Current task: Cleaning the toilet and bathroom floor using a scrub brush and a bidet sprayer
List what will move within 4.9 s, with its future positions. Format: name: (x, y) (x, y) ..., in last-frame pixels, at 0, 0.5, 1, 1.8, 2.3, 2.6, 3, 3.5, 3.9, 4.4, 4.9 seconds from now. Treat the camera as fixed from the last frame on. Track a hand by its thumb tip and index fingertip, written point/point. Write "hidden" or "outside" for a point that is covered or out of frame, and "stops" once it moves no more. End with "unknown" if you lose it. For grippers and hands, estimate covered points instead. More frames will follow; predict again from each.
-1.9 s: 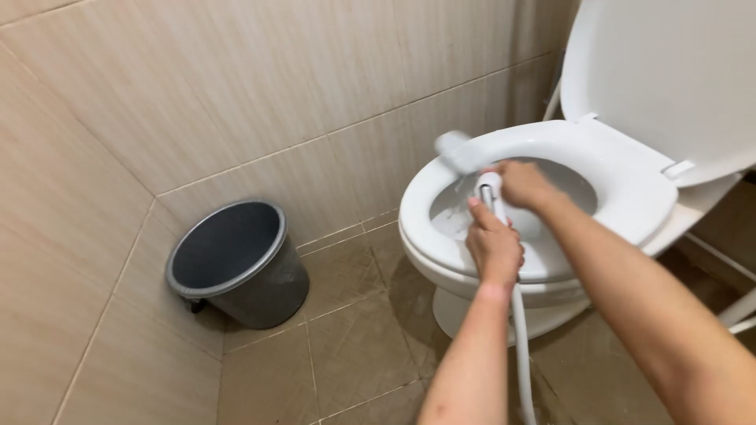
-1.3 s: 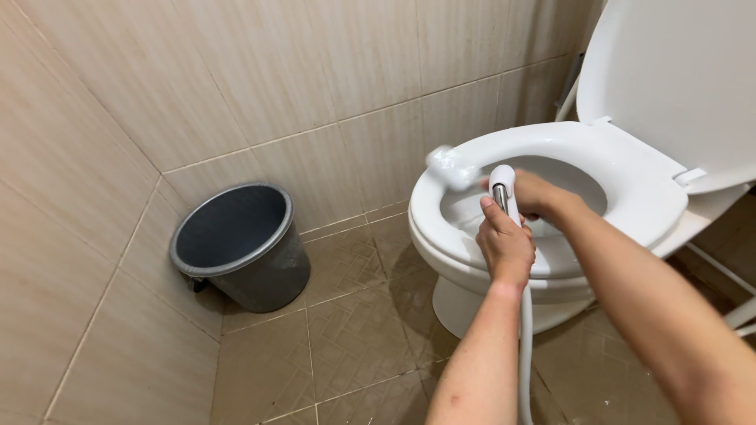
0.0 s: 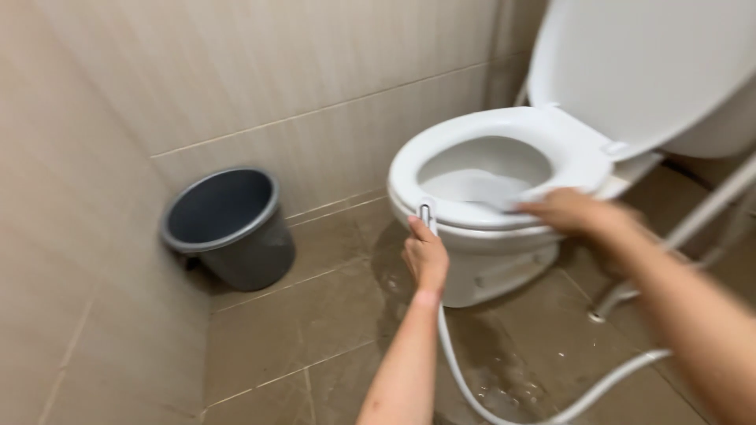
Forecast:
white scrub brush: (506, 199) (530, 234) (547, 269) (524, 259) (549, 219) (572, 221) (594, 215) (603, 199) (610, 190) (581, 221) (487, 254)
white and chrome bidet sprayer with hose: (426, 216) (429, 236) (451, 246) (480, 257) (552, 248) (556, 245) (572, 235) (583, 230) (579, 234) (510, 242) (439, 250)
left hand: (410, 218)/(435, 241) (414, 238)/(440, 256) (435, 249)/(459, 281) (461, 259)/(477, 282) (531, 242)/(543, 270) (538, 240)/(550, 270) (555, 232)/(562, 261) (566, 226)/(571, 253) (564, 227)/(569, 258) (493, 245)/(507, 261) (421, 259)/(454, 278)
right hand: (509, 208)/(533, 213) (526, 270)/(540, 281) (565, 301)/(581, 310) (541, 289)/(558, 277) (574, 245)/(570, 268) (581, 244)/(573, 273) (593, 238)/(588, 264) (603, 220)/(598, 242) (605, 207)/(600, 234) (548, 240)/(533, 263) (487, 290)/(509, 300)

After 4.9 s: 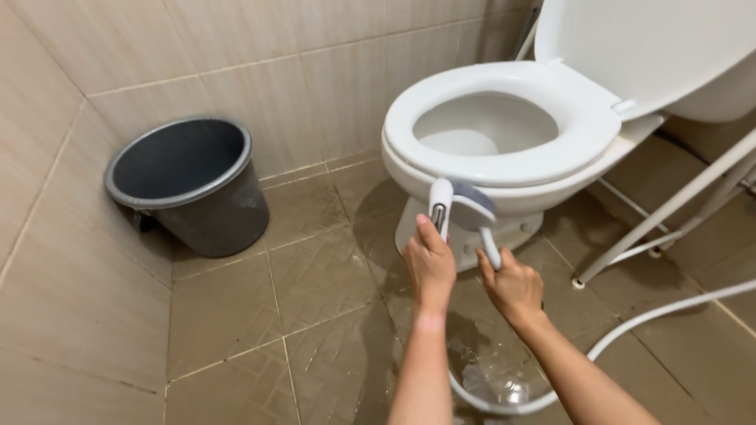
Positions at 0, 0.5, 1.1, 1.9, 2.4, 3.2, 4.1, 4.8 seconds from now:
white scrub brush: (480, 220) (434, 234) (412, 240) (433, 223) (436, 241) (463, 264) (492, 325) (573, 369)
white and chrome bidet sprayer with hose: (439, 209) (417, 234) (428, 235) (452, 232) (457, 227) (450, 245) (435, 312) (436, 335)
left hand: (421, 217)/(452, 240) (398, 240)/(427, 262) (406, 240)/(430, 265) (434, 235)/(455, 260) (439, 229)/(458, 255) (432, 246)/(451, 271) (421, 305)/(431, 329) (421, 329)/(428, 354)
right hand: (478, 255)/(499, 266) (433, 242)/(452, 249) (437, 274)/(443, 276) (459, 255)/(469, 264) (472, 271)/(482, 272) (462, 273)/(479, 278) (496, 350)/(498, 352) (568, 382)/(586, 396)

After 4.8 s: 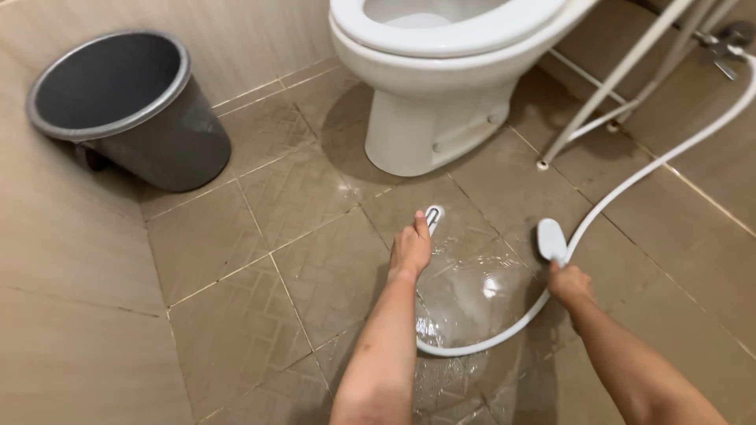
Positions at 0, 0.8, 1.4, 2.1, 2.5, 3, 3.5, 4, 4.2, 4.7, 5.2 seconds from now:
white scrub brush: (553, 250) (524, 303) (510, 246) (512, 238) (308, 301) (472, 244) (249, 345) (457, 236) (374, 240) (358, 274) (279, 362)
white and chrome bidet sprayer with hose: (431, 220) (497, 244) (396, 243) (376, 257) (314, 274) (279, 295) (247, 313) (233, 331) (225, 330) (236, 322) (283, 322)
left hand: (417, 212)/(425, 239) (486, 235)/(485, 257) (384, 243)/(390, 258) (364, 259)/(379, 279) (300, 278)/(324, 293) (264, 303)/(295, 308) (226, 323)/(267, 325) (213, 343)/(254, 339) (205, 343)/(248, 336) (218, 334)/(261, 331) (266, 331)/(303, 336)
right hand: (548, 260)/(564, 271) (523, 313)/(528, 332) (508, 255)/(521, 269) (512, 249)/(532, 259) (362, 330)/(363, 340) (471, 256)/(495, 270) (315, 318)/(318, 310) (461, 261)/(462, 254) (385, 269)/(387, 264) (371, 293)/(386, 308) (336, 360)/(351, 360)

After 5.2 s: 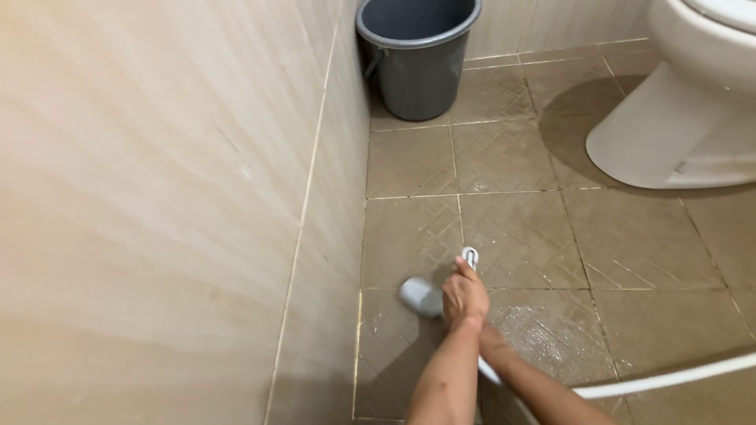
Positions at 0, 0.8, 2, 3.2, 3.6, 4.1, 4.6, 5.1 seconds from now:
white scrub brush: (425, 299) (425, 335) (651, 294) outside outside outside outside outside
white and chrome bidet sprayer with hose: (469, 259) (479, 262) (495, 261) outside outside outside outside outside
left hand: (458, 257)/(475, 281) (468, 260)/(484, 284) (485, 259)/(496, 282) outside outside outside outside outside
right hand: (478, 322)/(486, 333) (466, 343)/(467, 352) (643, 310)/(652, 328) outside outside outside outside outside

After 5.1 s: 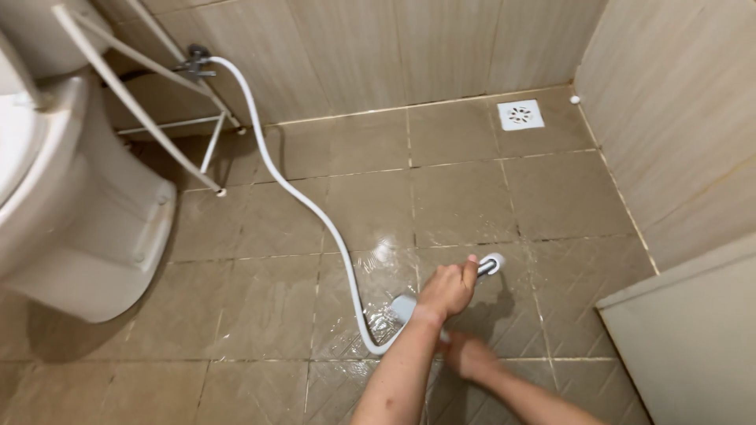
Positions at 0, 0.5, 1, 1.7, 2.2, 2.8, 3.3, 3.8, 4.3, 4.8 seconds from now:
white scrub brush: (408, 312) (431, 297) (562, 245) (540, 263) (695, 315) (701, 321) outside (747, 304) (720, 329) (736, 379)
white and chrome bidet sprayer with hose: (487, 267) (509, 264) (511, 248) (575, 265) (628, 276) (696, 317) (720, 319) (736, 338) (723, 348) (721, 387)
left hand: (473, 257)/(471, 283) (499, 257)/(495, 279) (501, 242)/(498, 267) (559, 254)/(554, 292) (607, 266)/(600, 289) (674, 307)/(650, 333) (692, 310)/(673, 345) (708, 328)/(680, 355) (699, 341)/(670, 358) (694, 378)/(664, 391)
right hand: (434, 341)/(444, 350) (442, 331)/(450, 330) (556, 257)/(563, 270) (544, 296)/(549, 311) (696, 354)/(704, 377) (690, 364)/(685, 378) (749, 355)/(738, 370) (738, 354)/(728, 367) (718, 369)/(710, 380) (731, 423)/outside

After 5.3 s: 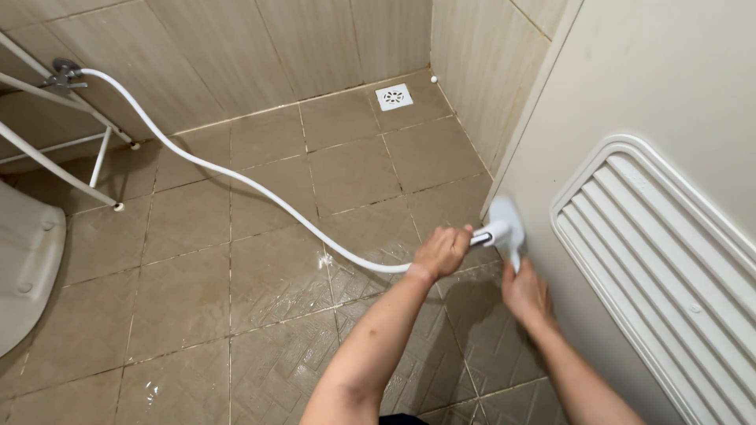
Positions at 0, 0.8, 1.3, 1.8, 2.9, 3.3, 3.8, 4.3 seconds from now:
white scrub brush: (512, 236) (485, 215) (483, 203) (476, 201) (336, 324) (446, 216) (263, 328) (372, 186)
white and chrome bidet sprayer with hose: (486, 236) (455, 213) (455, 207) (449, 215) (340, 229) (284, 245) (204, 238) (170, 250)
left hand: (467, 231)/(466, 256) (437, 210)/(443, 237) (438, 205)/(441, 234) (433, 211)/(435, 240) (321, 231)/(332, 247) (268, 254)/(281, 258) (180, 245)/(204, 262) (147, 258)/(176, 273)
right hand: (508, 263)/(514, 273) (484, 238)/(486, 249) (483, 229)/(488, 239) (472, 220)/(479, 229) (344, 328)/(357, 330) (440, 229)/(452, 236) (273, 333)/(284, 332) (372, 206)/(379, 212)

